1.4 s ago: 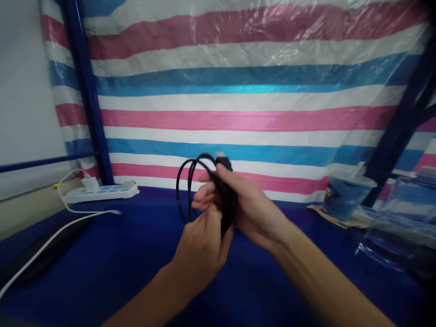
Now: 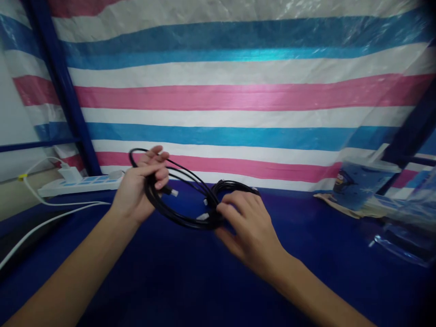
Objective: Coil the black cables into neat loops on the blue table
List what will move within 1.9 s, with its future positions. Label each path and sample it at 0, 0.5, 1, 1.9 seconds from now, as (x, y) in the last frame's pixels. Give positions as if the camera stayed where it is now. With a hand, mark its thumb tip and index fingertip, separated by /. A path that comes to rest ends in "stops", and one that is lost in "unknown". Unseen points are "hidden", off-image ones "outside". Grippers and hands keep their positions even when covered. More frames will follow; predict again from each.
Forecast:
black cable: (177, 195) (171, 201) (176, 209) (221, 213)
left hand: (165, 169)/(163, 150) (173, 184)/(170, 158) (177, 199)/(174, 175) (225, 213)/(238, 202)
right hand: (217, 218)/(213, 214) (209, 210)/(208, 212) (217, 204)/(222, 213) (219, 212)/(211, 208)

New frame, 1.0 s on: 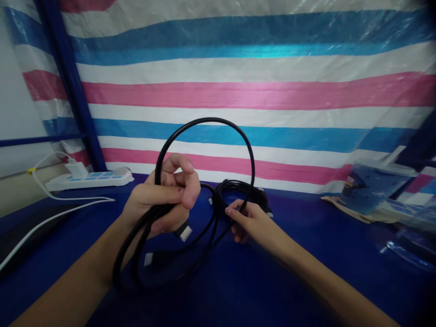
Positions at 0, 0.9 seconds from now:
black cable: (183, 207) (229, 212)
left hand: (190, 197)/(188, 171) (240, 212)/(255, 202)
right hand: (225, 203)/(230, 212) (229, 211)/(220, 207)

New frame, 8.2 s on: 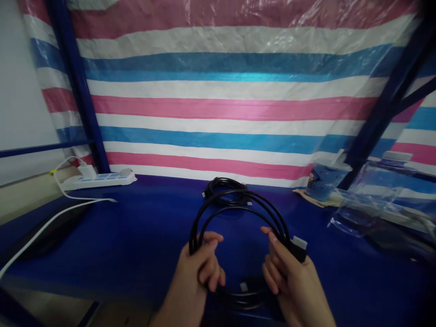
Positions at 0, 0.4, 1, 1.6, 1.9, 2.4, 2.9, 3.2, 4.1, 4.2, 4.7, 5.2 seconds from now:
black cable: (240, 243) (244, 236) (245, 225) (254, 237) (257, 240) (256, 225) (257, 221) (246, 232) (244, 228) (245, 228) (245, 233) (245, 218)
left hand: (215, 231)/(216, 235) (226, 218)/(206, 233) (228, 223)/(214, 224) (243, 215)/(226, 217) (237, 203)/(247, 191) (231, 187)/(235, 192) (231, 211)/(234, 203) (255, 213)/(248, 203) (228, 205)/(211, 220) (227, 203)/(210, 220) (234, 223)/(215, 237) (232, 202)/(224, 217)
right hand: (269, 230)/(260, 227) (255, 218)/(252, 213) (260, 207)/(255, 206) (256, 214)/(241, 209) (252, 205)/(238, 203) (259, 196)/(252, 196) (270, 202)/(264, 200) (256, 211)/(246, 209) (259, 212)/(258, 213) (261, 212)/(258, 211) (257, 219)/(261, 235) (257, 200)/(255, 212)

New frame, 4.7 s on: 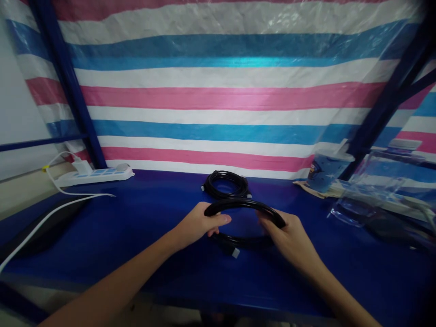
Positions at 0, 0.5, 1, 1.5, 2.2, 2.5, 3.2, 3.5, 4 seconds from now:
black cable: (244, 225) (244, 210) (236, 193) (230, 198) (228, 197) (227, 194) (220, 196) (219, 193) (223, 197)
left hand: (232, 215)/(213, 231) (230, 195)/(222, 210) (233, 179)/(222, 177) (222, 180)/(217, 179) (212, 191)/(213, 191) (206, 203)/(211, 188) (208, 181)/(199, 193) (209, 182)/(198, 193) (215, 189)/(203, 202)
right hand: (256, 210)/(261, 227) (257, 191)/(254, 204) (246, 178)/(245, 173) (236, 182)/(239, 187) (236, 196)/(235, 199) (235, 189)/(237, 188) (227, 190)/(228, 192) (226, 193)/(230, 200) (228, 192)/(236, 202)

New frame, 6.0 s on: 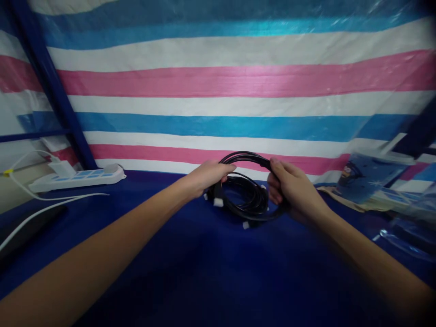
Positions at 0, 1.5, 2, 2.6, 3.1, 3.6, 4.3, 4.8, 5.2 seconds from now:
black cable: (249, 186) (237, 186) (235, 193) stops
left hand: (236, 170)/(224, 184) (227, 168)/(231, 165) (227, 172)/(223, 167) (245, 243)/(235, 243) (249, 273)/(242, 259) (247, 283)/(238, 267) (238, 281)/(239, 266) (236, 288)/(238, 268) (231, 282)/(236, 269)
right hand: (267, 160)/(269, 177) (243, 168)/(247, 173) (240, 171)/(239, 171) (235, 250)/(246, 265) (236, 272)/(269, 281) (238, 277)/(267, 292) (234, 285)/(258, 298) (232, 287)/(260, 299) (233, 282)/(244, 303)

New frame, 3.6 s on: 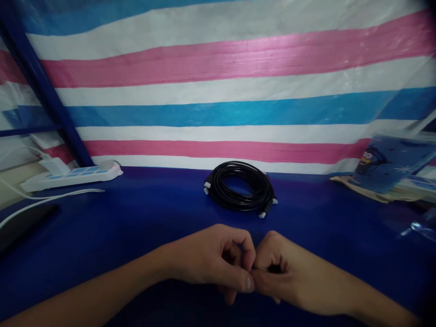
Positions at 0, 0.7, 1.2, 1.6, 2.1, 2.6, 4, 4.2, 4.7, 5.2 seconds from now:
black cable: (240, 184) (240, 184) (240, 184) (240, 184) (240, 184) (240, 184) (240, 184) (239, 181) (216, 177) (315, 181)
black cable: (240, 191) (240, 191) (240, 191) (240, 191) (240, 191) (240, 191) (240, 191) (239, 188) (210, 180) (164, 172)
left hand: (257, 293)/(245, 271) (246, 293)/(247, 272) (243, 299)/(246, 272) (238, 291)/(243, 274) (249, 294)/(239, 279) (241, 294)/(242, 283) (240, 287)/(241, 284) (229, 241)/(222, 253) (235, 138)/(242, 149) (168, 120)/(164, 123)
right hand: (246, 283)/(283, 302) (240, 293)/(271, 309) (239, 296)/(274, 310) (239, 291)/(254, 314) (241, 296)/(276, 308) (244, 301)/(276, 310) (218, 209)/(226, 191) (213, 200)/(219, 199) (216, 145)/(215, 157) (340, 106)/(331, 136)

